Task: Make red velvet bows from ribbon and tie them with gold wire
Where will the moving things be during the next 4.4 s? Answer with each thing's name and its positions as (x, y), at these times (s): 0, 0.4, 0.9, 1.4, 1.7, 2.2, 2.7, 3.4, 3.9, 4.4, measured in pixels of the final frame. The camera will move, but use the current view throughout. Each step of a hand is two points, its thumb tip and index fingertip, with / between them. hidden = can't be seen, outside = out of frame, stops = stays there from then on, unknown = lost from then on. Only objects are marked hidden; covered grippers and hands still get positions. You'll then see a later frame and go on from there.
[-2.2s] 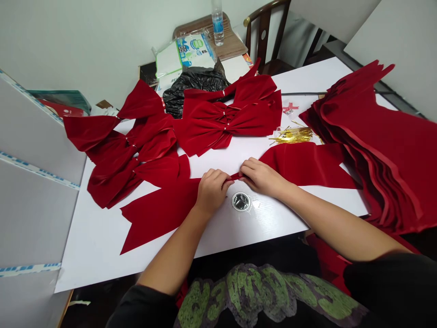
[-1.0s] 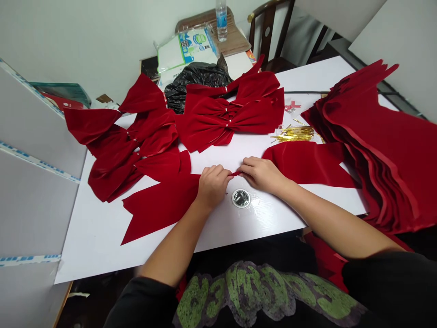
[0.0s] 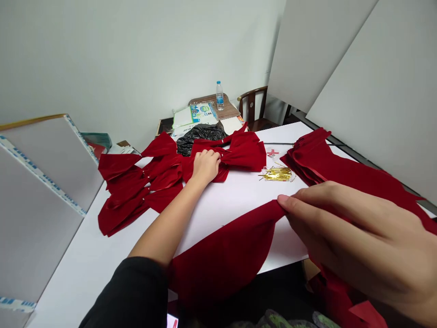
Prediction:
red velvet ribbon strip with notched ends: (280, 206) (222, 172) (215, 175) (216, 173) (217, 172) (218, 171) (222, 167) (223, 167) stops
left hand: (219, 160)/(220, 160) (220, 161)/(223, 162) (209, 173)/(214, 169) (212, 167)/(213, 163) (215, 168)/(217, 160) (211, 164)/(215, 157) (215, 162)/(223, 158) (218, 163)/(224, 160) stops
right hand: (291, 213)/(278, 211) (229, 173)/(226, 175) (222, 172)/(219, 175) (222, 173)/(217, 174) (224, 168)/(219, 171) (225, 169)/(221, 170) (228, 166)/(224, 166) (229, 163)/(227, 165) (231, 160)/(229, 163) (230, 159)/(231, 161)

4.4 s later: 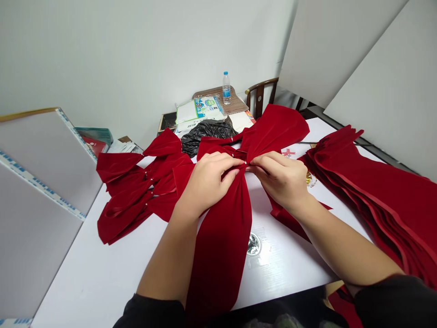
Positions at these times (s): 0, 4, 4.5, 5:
red velvet ribbon strip with notched ends: (244, 171) (291, 106) (289, 113) (296, 129)
red velvet bow loops: (247, 160) hidden outside outside
left hand: (237, 169)/(246, 166) (256, 219)/(240, 223) (257, 219)/(238, 222) (256, 226)/(236, 226)

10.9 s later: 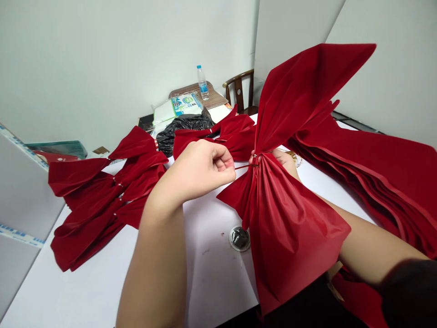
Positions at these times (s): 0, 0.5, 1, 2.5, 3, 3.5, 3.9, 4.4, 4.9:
red velvet ribbon strip with notched ends: (239, 194) (239, 195) (239, 194) hidden hidden hidden (240, 201) (239, 206) (240, 195)
red velvet bow loops: (257, 159) (256, 160) (257, 158) hidden hidden hidden (246, 173) (244, 181) (250, 169)
gold wire tie: (244, 166) (246, 167) (256, 159) (256, 158) (254, 161) (250, 160) (242, 176) (240, 184) (246, 171)
left hand: (228, 176)/(231, 178) (234, 175)/(236, 177) (249, 167)/(251, 170) (255, 161)/(250, 164) (256, 160)/(250, 162) (249, 156)/(243, 160) (252, 162)/(255, 158) (237, 170)/(249, 168) (238, 166)/(243, 168)

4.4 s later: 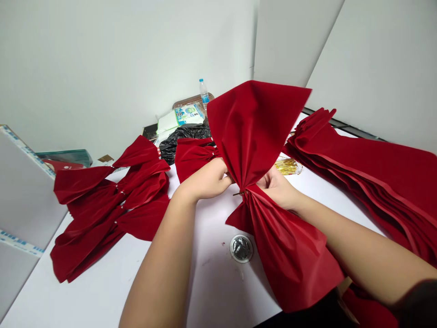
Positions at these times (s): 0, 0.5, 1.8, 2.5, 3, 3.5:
red velvet ribbon strip with notched ends: (240, 215) (240, 203) (243, 197) (242, 199) (241, 197) (242, 193)
red velvet bow loops: (244, 189) (250, 177) (254, 171) (256, 172) (254, 171) (254, 167)
gold wire tie: (240, 192) (245, 179) (252, 171) (252, 172) (250, 171) (251, 168)
left hand: (237, 178)/(249, 176) (238, 174)/(243, 176) (243, 177)/(248, 176) (243, 177)/(249, 177) (241, 177)/(244, 177) (249, 173)/(250, 171)
right hand: (245, 199)/(250, 164) (249, 185)/(252, 167) (249, 182)/(246, 171) (248, 179)/(248, 168) (249, 181)/(247, 168) (251, 177)/(249, 168)

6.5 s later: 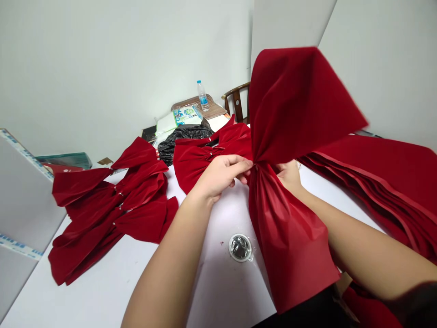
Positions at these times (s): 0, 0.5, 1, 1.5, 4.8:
red velvet ribbon strip with notched ends: (251, 184) (241, 194) (244, 191) hidden (240, 197)
gold wire tie: (254, 164) (252, 164) (252, 167) (252, 167) (246, 169)
left hand: (253, 162)/(248, 169) (250, 164)/(251, 165) (248, 169)/(249, 171) (255, 165)/(250, 172) (242, 168)/(234, 177)

